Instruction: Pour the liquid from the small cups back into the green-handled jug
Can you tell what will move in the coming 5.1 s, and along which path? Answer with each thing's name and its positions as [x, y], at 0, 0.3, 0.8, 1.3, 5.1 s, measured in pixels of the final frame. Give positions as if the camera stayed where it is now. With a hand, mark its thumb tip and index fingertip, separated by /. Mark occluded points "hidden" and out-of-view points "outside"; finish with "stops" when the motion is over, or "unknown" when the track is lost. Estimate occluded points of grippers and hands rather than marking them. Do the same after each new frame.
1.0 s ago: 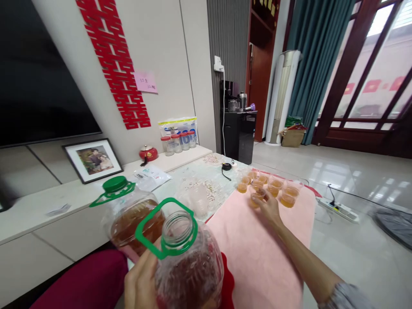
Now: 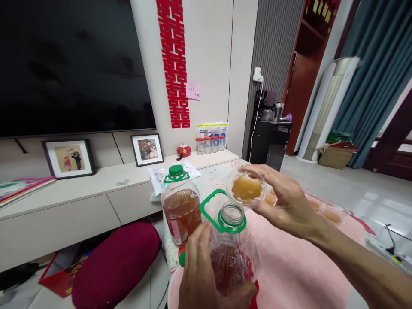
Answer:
right hand: [247, 196]/[240, 172] [253, 194]/[237, 174] [252, 193]/[236, 174] [249, 194]/[237, 175] [269, 194]/[272, 193]

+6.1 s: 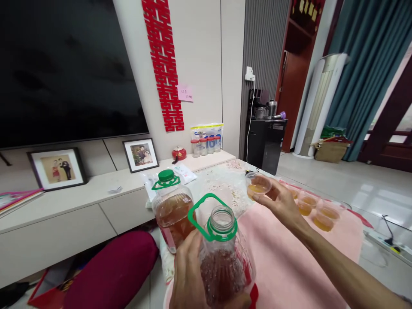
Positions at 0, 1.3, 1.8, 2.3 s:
small clear plastic cup: [258, 186] [230, 192] [228, 195] [225, 199]
right hand: [253, 195]/[255, 178] [245, 195]/[225, 176] [241, 196]/[223, 178] [239, 194]/[219, 183]

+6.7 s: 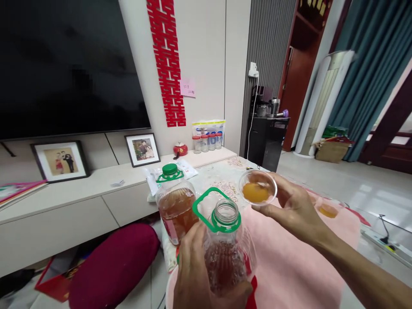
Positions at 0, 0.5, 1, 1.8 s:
small clear plastic cup: [257, 189] [241, 184] [237, 185] [235, 187]
right hand: [252, 202]/[251, 177] [243, 194]/[235, 171] [249, 190]/[233, 171] [249, 186]/[229, 172]

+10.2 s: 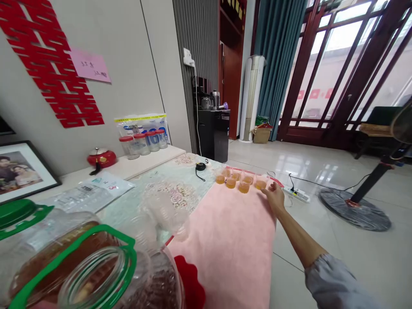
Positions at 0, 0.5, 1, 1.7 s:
small clear plastic cup: [260, 182] [263, 184] [245, 191] [123, 218]
right hand: [265, 184]/[268, 181] [261, 178]/[262, 177] [241, 198]/[240, 182] [111, 247]/[98, 199]

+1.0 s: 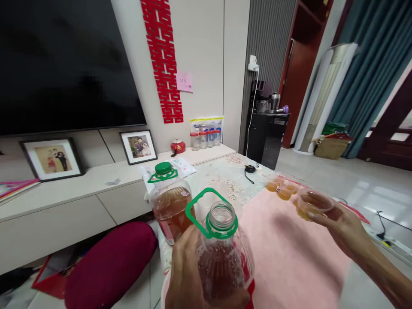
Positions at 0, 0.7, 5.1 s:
small clear plastic cup: [312, 205] [238, 185] hidden
left hand: [232, 274]/[199, 226] [231, 283]/[199, 227] unknown
right hand: [307, 210]/[306, 194] [232, 200]/[226, 170] [302, 196]/[304, 195]

